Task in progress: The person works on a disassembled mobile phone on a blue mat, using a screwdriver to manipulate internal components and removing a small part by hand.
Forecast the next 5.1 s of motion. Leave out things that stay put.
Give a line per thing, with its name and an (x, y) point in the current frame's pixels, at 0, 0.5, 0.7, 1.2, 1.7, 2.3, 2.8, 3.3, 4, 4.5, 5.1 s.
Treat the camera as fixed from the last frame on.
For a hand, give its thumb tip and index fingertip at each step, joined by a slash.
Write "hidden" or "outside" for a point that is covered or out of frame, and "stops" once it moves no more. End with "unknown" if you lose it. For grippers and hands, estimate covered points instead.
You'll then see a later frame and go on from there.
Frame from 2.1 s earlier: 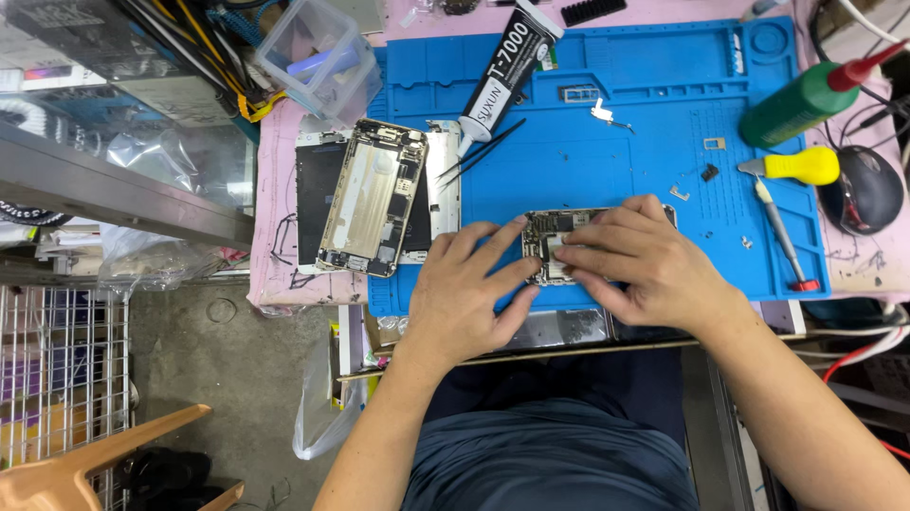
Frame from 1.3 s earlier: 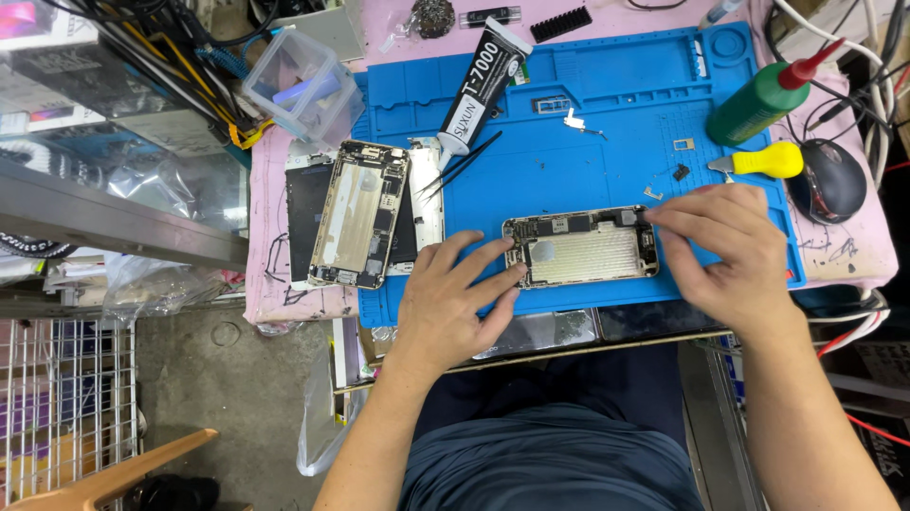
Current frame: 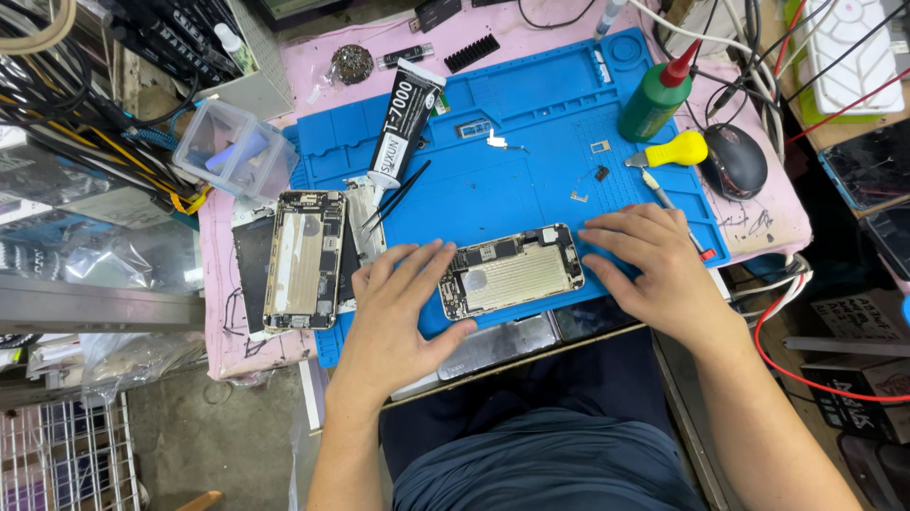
left hand: (472, 333)/(448, 249) (473, 326)/(450, 256) (473, 326)/(452, 255) (527, 290)/(517, 249) (534, 300)/(521, 251) (535, 305)/(522, 252) (534, 304)/(518, 252) (534, 300)/(522, 250) (537, 273)/(520, 229) (545, 269)/(531, 228) (538, 270)/(530, 233)
right hand: (591, 265)/(586, 236) (556, 252)/(548, 225) (554, 250)/(538, 232) (550, 249)/(541, 228) (549, 252)/(547, 227) (546, 249)/(541, 227) (549, 256)/(538, 233) (553, 247)/(543, 225) (550, 249)/(545, 234) (556, 256)/(541, 233) (594, 183)/(605, 170)

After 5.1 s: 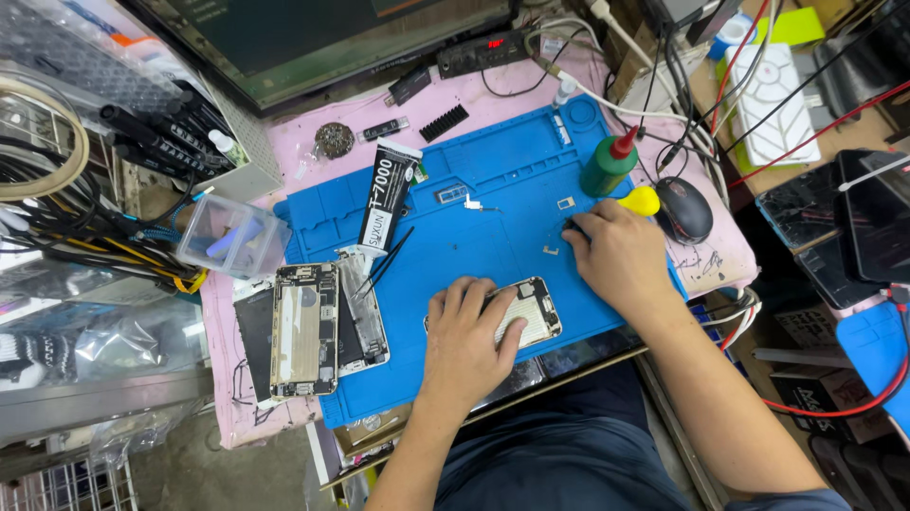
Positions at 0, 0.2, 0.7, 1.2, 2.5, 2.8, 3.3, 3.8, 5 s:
precision screwdriver with red cap: (631, 260) (631, 260) (631, 260) (631, 260) (631, 260) (631, 260) (631, 260) (640, 266) (569, 375)
small black phone part: (569, 224) (576, 219) (575, 265) (558, 304) (532, 333) stops
left hand: (522, 325)/(513, 291) (521, 324)/(512, 290) (517, 325)/(512, 289) (511, 327)/(512, 293) (523, 375)/(518, 297) (520, 378)/(515, 298) (529, 359)/(511, 296) (517, 333)/(511, 297) (502, 393)/(502, 386)
right hand: (568, 235)/(577, 222) (586, 221)/(587, 221) (595, 259)/(586, 264) (573, 312)/(565, 304) (796, 301)/(810, 275) (764, 291)/(774, 261) (656, 289)/(668, 260) (649, 282)/(663, 284) (595, 380)/(601, 366)

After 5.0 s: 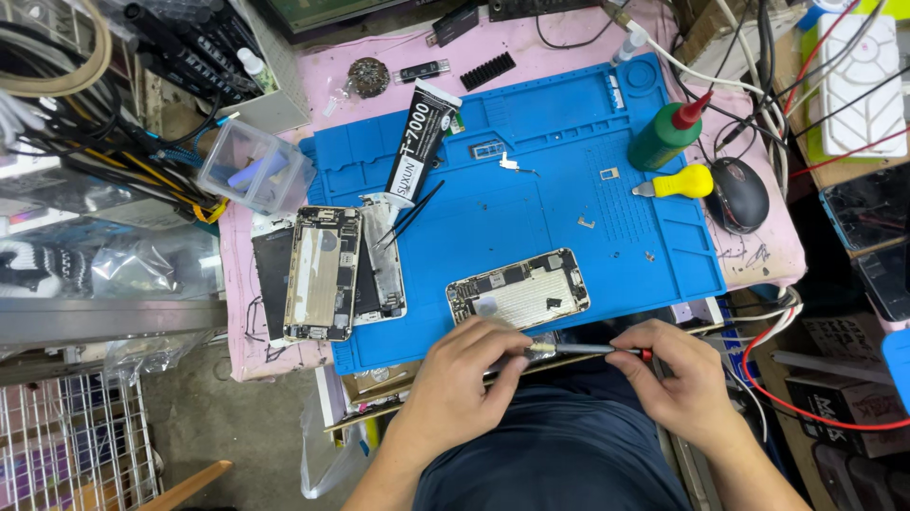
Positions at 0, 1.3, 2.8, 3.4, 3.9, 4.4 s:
precision screwdriver with red cap: (589, 349) (601, 342) (596, 367) (602, 367) (603, 370) (616, 366)
left hand: (519, 359)/(519, 351) (545, 345)/(539, 328) (528, 355)/(524, 346) (516, 341)/(517, 341) (522, 346)/(521, 343) (510, 339)/(515, 321)
right hand: (613, 357)/(621, 344) (623, 355)/(631, 344) (618, 377)/(629, 372) (625, 378)/(643, 373) (626, 379)/(643, 375) (638, 377)/(657, 368)

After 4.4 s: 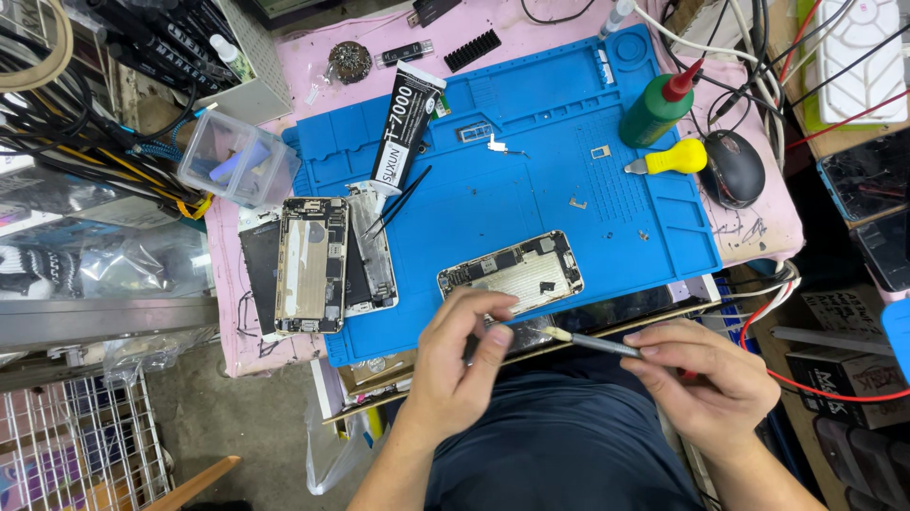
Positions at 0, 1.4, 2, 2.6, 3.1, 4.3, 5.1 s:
precision screwdriver with red cap: (611, 348) (570, 212) (563, 213) (534, 224) hidden hidden (643, 242)
left hand: (502, 325)/(506, 305) (572, 281)/(542, 239) (571, 284)/(546, 242) (569, 282)/(545, 241) (568, 282)/(544, 244) (564, 282)/(543, 246) (539, 287)/(538, 271)
right hand: (634, 359)/(652, 349) (576, 226)/(560, 168) (568, 225)/(548, 170) (550, 235)/(508, 200) (526, 236)/(511, 213) (516, 226)/(521, 209) (649, 239)/(653, 219)

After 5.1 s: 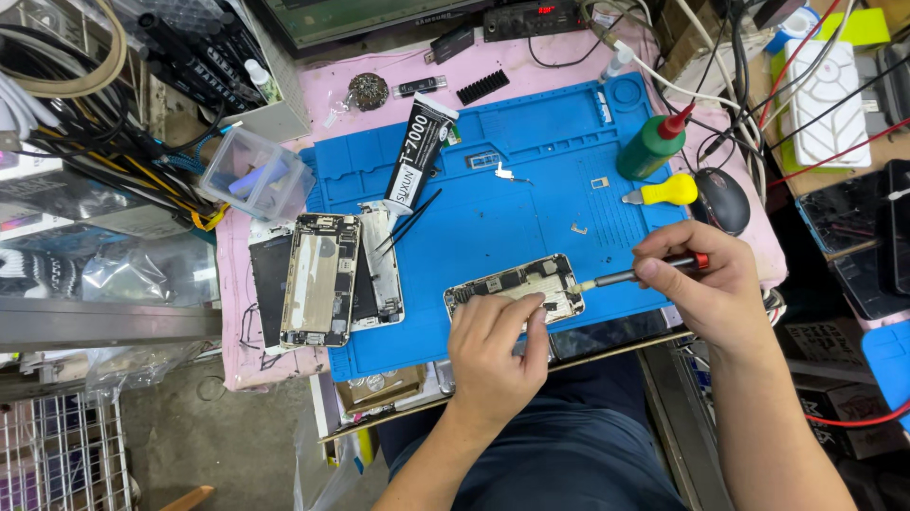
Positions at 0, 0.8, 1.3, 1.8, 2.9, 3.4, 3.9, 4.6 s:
precision screwdriver with red cap: (637, 274) (614, 296) (617, 305) (625, 307) (632, 322) (610, 339) (634, 278) (578, 245)
left hand: (541, 313)/(540, 298) (535, 316)/(527, 306) (551, 327)/(547, 313) (521, 322)/(515, 323) (527, 331)/(538, 329) (533, 331)/(534, 325) (525, 305)/(525, 275) (566, 313)/(544, 272)
right hand: (642, 271)/(645, 253) (625, 290)/(626, 269) (624, 292)/(620, 276) (635, 292)/(631, 277) (640, 314)/(647, 298) (613, 344)/(630, 324) (640, 284)/(643, 257) (573, 255)/(560, 229)

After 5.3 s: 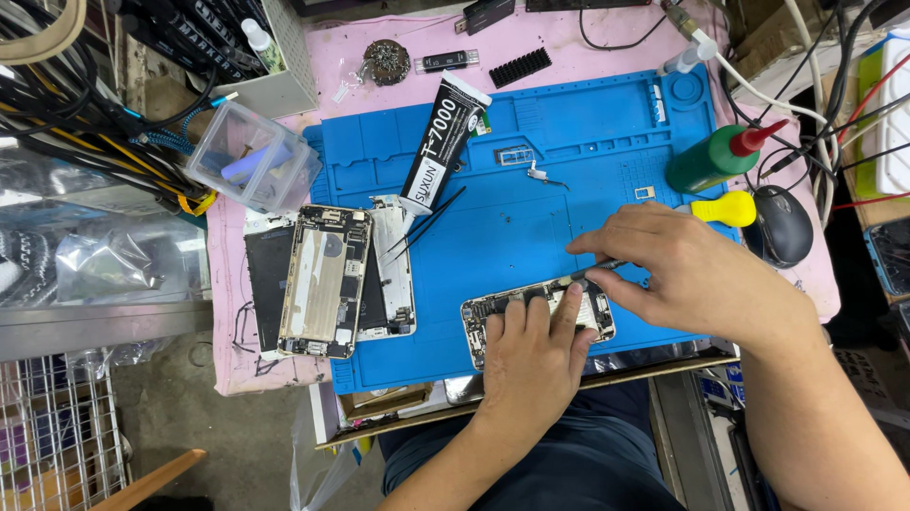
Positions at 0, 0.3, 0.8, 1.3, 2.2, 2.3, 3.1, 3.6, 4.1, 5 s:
right hand: (593, 279)/(578, 253) (587, 280)/(574, 257) (586, 281)/(573, 259) (595, 282)/(578, 256) (558, 299)/(549, 275) (556, 302)/(551, 278) (566, 303)/(552, 282) (559, 301)/(556, 284) (595, 317)/(575, 304) (582, 319)/(577, 301)

